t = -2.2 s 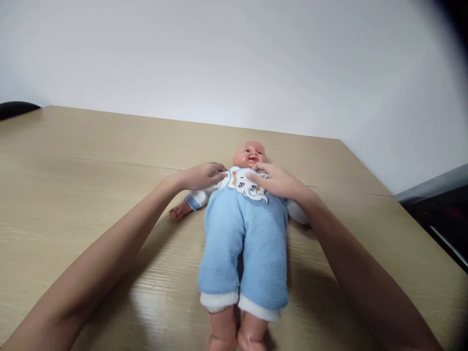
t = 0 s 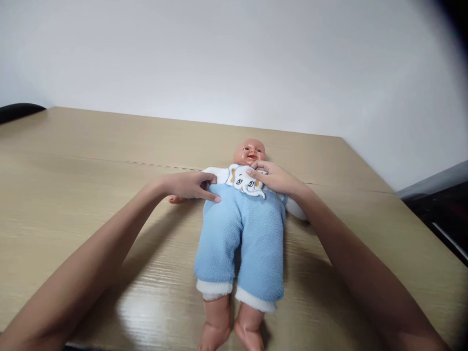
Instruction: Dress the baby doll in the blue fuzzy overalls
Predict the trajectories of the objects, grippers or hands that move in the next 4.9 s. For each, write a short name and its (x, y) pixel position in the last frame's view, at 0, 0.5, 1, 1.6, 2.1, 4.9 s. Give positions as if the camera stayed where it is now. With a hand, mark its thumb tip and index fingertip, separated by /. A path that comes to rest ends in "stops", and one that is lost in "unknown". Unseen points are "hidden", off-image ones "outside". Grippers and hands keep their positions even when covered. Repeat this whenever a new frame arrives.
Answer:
left hand: (220, 203)/(209, 192) (218, 195)/(212, 188) (208, 199)/(204, 199) (208, 183)/(207, 189) (273, 185)/(276, 176) (262, 169)/(265, 165)
right hand: (245, 170)/(251, 177) (244, 170)/(248, 176) (244, 170)/(250, 177) (256, 173)/(257, 173) (307, 220)/(307, 202) unknown

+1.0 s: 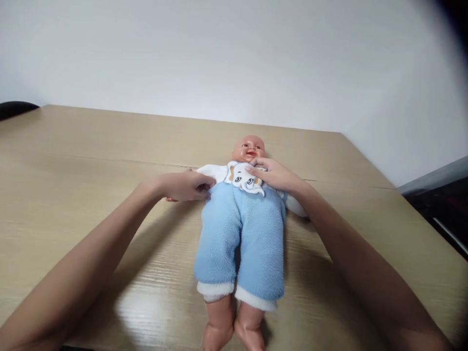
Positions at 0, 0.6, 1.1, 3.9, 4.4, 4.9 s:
left hand: (207, 197)/(203, 197) (207, 181)/(206, 187) (273, 182)/(276, 173) (261, 165)/(265, 161) (268, 169)/(267, 167) (260, 170)/(266, 169)
right hand: (244, 167)/(249, 174) (255, 170)/(256, 170) (308, 217)/(308, 198) unknown

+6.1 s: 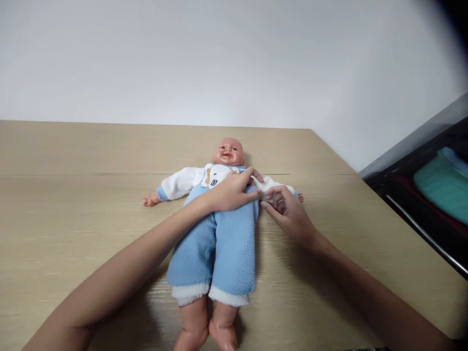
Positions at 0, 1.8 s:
baby doll in blue fuzzy overalls: (219, 217) (203, 219)
left hand: (259, 192)/(262, 184) (208, 158)/(214, 157)
right hand: (264, 202)/(267, 196) (252, 228)/(249, 203)

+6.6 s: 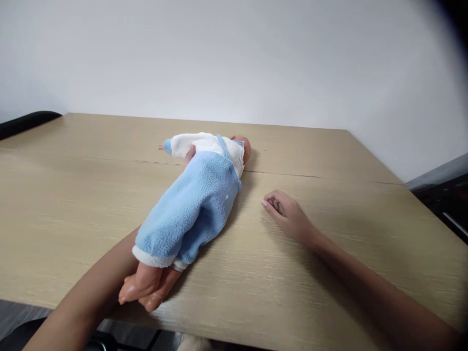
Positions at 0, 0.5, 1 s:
right hand: (264, 202)/(266, 208) (271, 213)/(271, 217) (271, 214)/(269, 214)

